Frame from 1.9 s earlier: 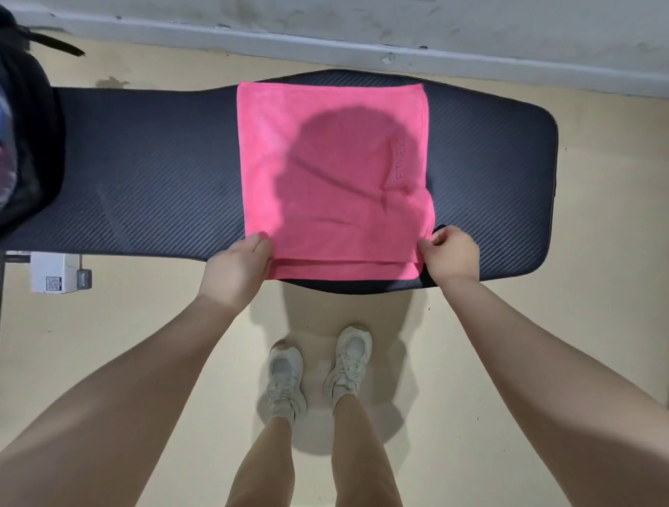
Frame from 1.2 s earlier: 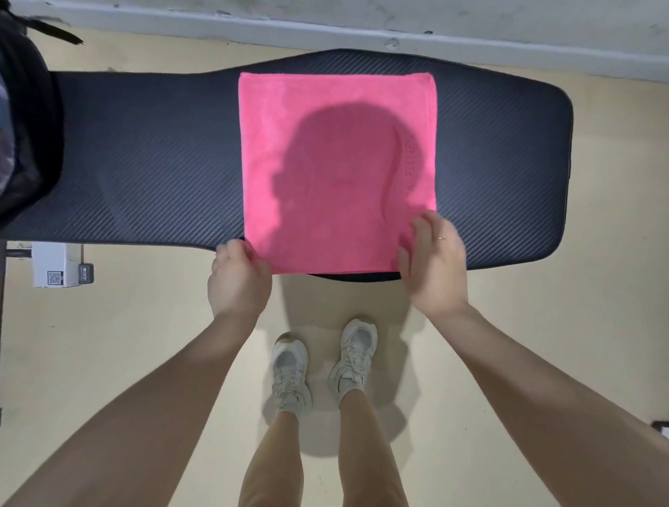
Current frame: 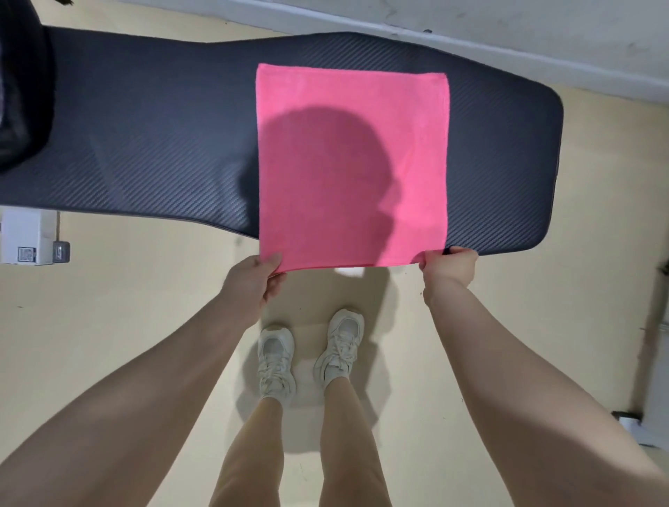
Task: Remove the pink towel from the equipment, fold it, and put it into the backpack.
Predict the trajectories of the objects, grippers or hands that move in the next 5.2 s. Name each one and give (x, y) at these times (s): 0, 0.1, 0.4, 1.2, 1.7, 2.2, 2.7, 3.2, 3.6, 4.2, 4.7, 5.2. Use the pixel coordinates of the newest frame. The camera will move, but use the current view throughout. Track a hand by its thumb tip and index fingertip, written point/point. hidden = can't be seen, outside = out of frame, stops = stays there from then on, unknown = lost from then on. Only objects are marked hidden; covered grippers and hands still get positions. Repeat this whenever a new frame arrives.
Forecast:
pink towel: (352, 167) (343, 177) (334, 187) (333, 142) (334, 140) (334, 140) (333, 142) (351, 137) (369, 118) (354, 133) (354, 128) (387, 121)
left hand: (281, 255)/(279, 262) (269, 262)/(264, 270) (237, 255)/(233, 266) (248, 122)/(251, 116) (253, 73)/(256, 79) (310, 160)/(306, 129) (314, 168)/(312, 121) (384, 168)/(394, 116) (425, 92)/(431, 98) (339, 115)/(336, 108) (318, 117)/(303, 123) (414, 148)/(404, 132)
right hand: (423, 253)/(432, 253) (409, 263)/(418, 266) (421, 263)/(442, 262) (422, 128)/(422, 135) (428, 109)/(431, 123) (328, 149)/(348, 113) (416, 161)/(449, 147) (429, 150)/(429, 151) (415, 153)/(415, 110) (372, 156)/(382, 102) (367, 158)/(382, 102) (457, 117)/(425, 84)

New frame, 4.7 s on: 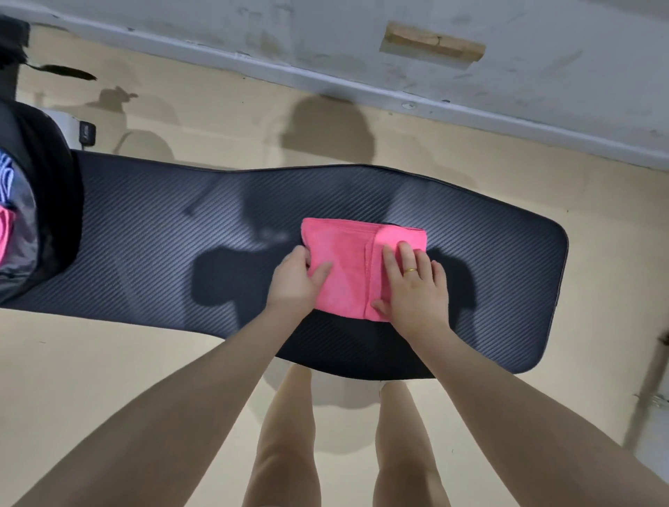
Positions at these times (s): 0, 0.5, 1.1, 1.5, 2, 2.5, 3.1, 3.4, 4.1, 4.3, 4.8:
pink towel: (361, 269) (391, 266) (390, 265) (378, 278) (8, 396) outside outside outside outside outside outside
black backpack: (35, 199) (35, 199) (35, 199) (35, 199) (35, 199) (26, 166) (71, 194) (35, 194) (22, 186) (12, 186) outside
left hand: (327, 260)/(313, 266) (416, 297)/(408, 273) (400, 318)/(391, 284) (355, 288)/(358, 265) outside outside outside outside outside outside outside
right hand: (372, 292)/(389, 240) (459, 278)/(432, 236) (429, 303)/(391, 255) (388, 310)/(375, 271) outside outside outside outside outside outside outside

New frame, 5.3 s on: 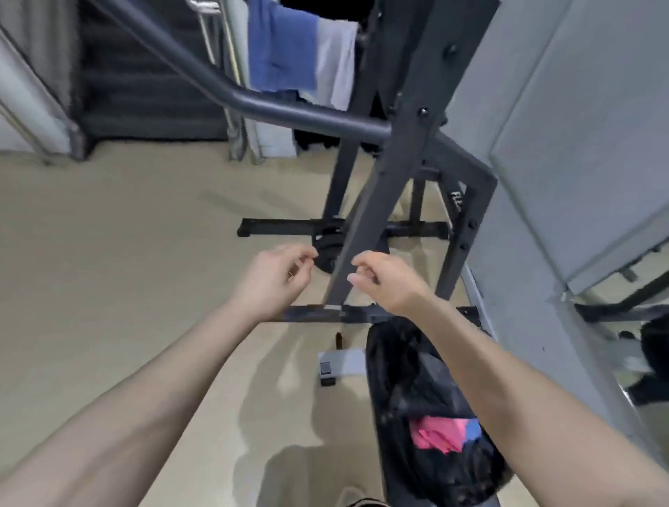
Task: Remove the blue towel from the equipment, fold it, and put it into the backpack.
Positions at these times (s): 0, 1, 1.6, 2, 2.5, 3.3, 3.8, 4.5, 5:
blue towel: (282, 46) (282, 46) (282, 46) (282, 46) (276, 55) (290, 67) (225, 151) (102, 262) (96, 312)
left hand: (307, 262)/(314, 258) outside outside/(8, 56) (85, 7)/(100, 7) outside outside (159, 70)/(170, 70) (31, 163)/(17, 156) outside
right hand: (350, 272)/(351, 263) outside/(10, 156) (57, 67)/(72, 76) (130, 18)/(143, 33) outside outside (158, 66)/(157, 75) outside/(4, 168) outside

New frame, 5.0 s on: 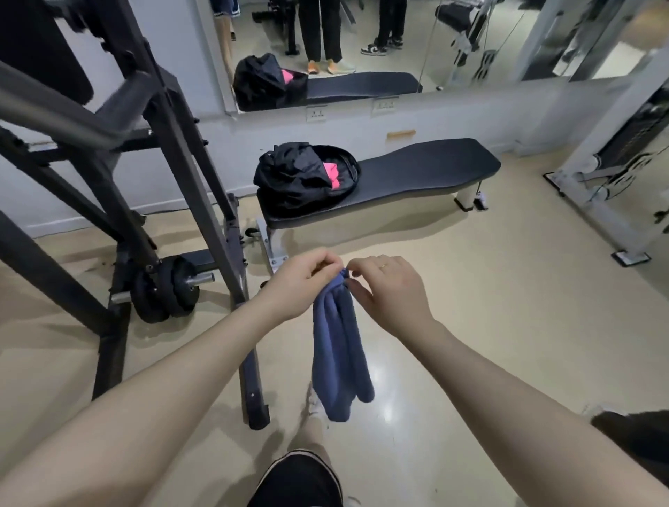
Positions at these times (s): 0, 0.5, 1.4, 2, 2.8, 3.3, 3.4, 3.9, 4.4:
blue towel: (340, 343) (373, 214) (454, 160) (431, 188) (412, 201) (397, 199) (399, 198) (409, 192) (420, 199)
left hand: (337, 262)/(344, 271) (388, 149)/(386, 151) (470, 109)/(467, 107) (420, 138)/(415, 139) (396, 161)/(396, 154) (449, 164)/(449, 166) (453, 164)/(451, 167) (468, 160)/(465, 160) (457, 159)/(456, 162)
right hand: (351, 273)/(355, 273) (399, 147)/(400, 150) (482, 99)/(476, 98) (454, 133)/(457, 128) (436, 152)/(437, 151) (464, 166)/(452, 162) (457, 160)/(452, 157) (458, 141)/(459, 136) (454, 141)/(451, 142)

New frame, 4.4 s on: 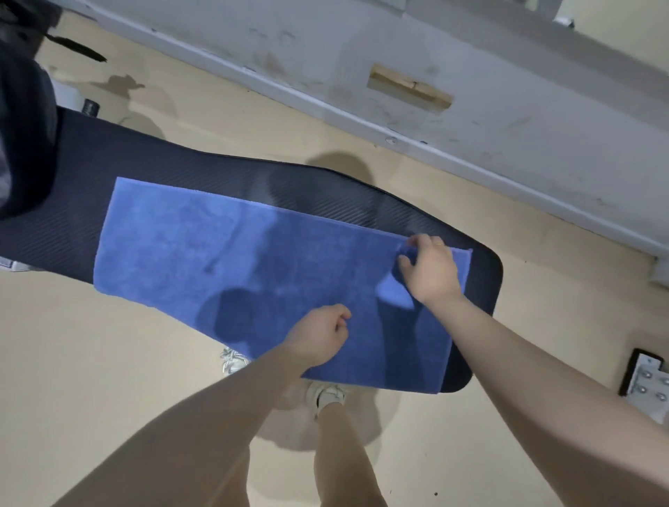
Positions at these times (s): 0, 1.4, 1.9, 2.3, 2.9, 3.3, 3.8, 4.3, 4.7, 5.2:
blue towel: (280, 280) (168, 271) (145, 236) (227, 264) (318, 285) (330, 294) (325, 296) (319, 290) (322, 258) (321, 255)
left hand: (339, 321)/(348, 313) (62, 274)/(46, 290) (38, 231)/(18, 236) (152, 259)/(155, 263) (362, 370)/(361, 380) (338, 277)/(354, 270) (304, 203)/(303, 192) (277, 182)/(278, 182) (268, 143)/(276, 127) (247, 311)/(244, 296)
right hand: (405, 255)/(410, 243) (136, 140)/(141, 145) (131, 100)/(106, 101) (255, 159)/(272, 176) (428, 276)/(430, 265) (433, 266)/(427, 263) (425, 268)/(423, 267) (421, 255)/(422, 255) (433, 216)/(442, 205) (379, 334)/(392, 338)

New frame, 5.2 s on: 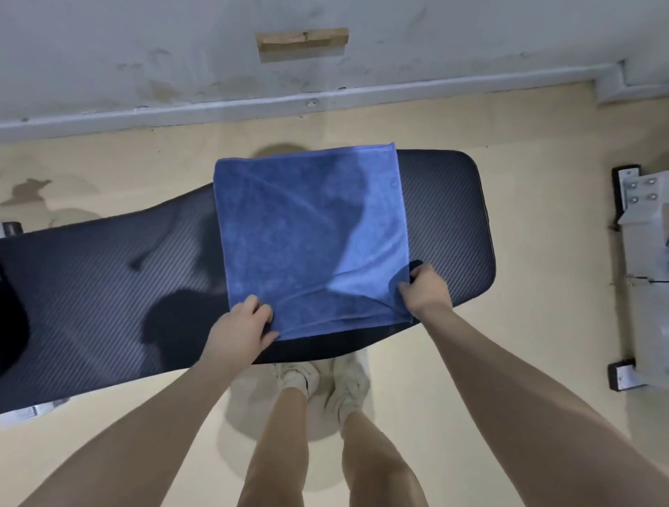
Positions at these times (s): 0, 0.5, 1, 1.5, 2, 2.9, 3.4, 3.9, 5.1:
blue towel: (314, 240) (316, 242) (310, 253) (307, 255) (295, 265) (289, 272) (298, 312) (299, 279) (296, 252)
left hand: (278, 326)/(267, 315) (251, 332)/(250, 328) (233, 344)/(229, 350) (223, 323)/(226, 331) (219, 334)/(223, 347) (199, 352)/(209, 350) (184, 389)/(194, 393) (195, 305)/(202, 303) (267, 251)/(246, 216)
right hand: (402, 279)/(415, 276) (404, 293)/(409, 299) (401, 308)/(400, 311) (399, 320)/(395, 327) (362, 329)/(380, 331) (379, 331)/(378, 344) (425, 368)/(425, 368) (402, 287)/(406, 294) (276, 258)/(283, 222)

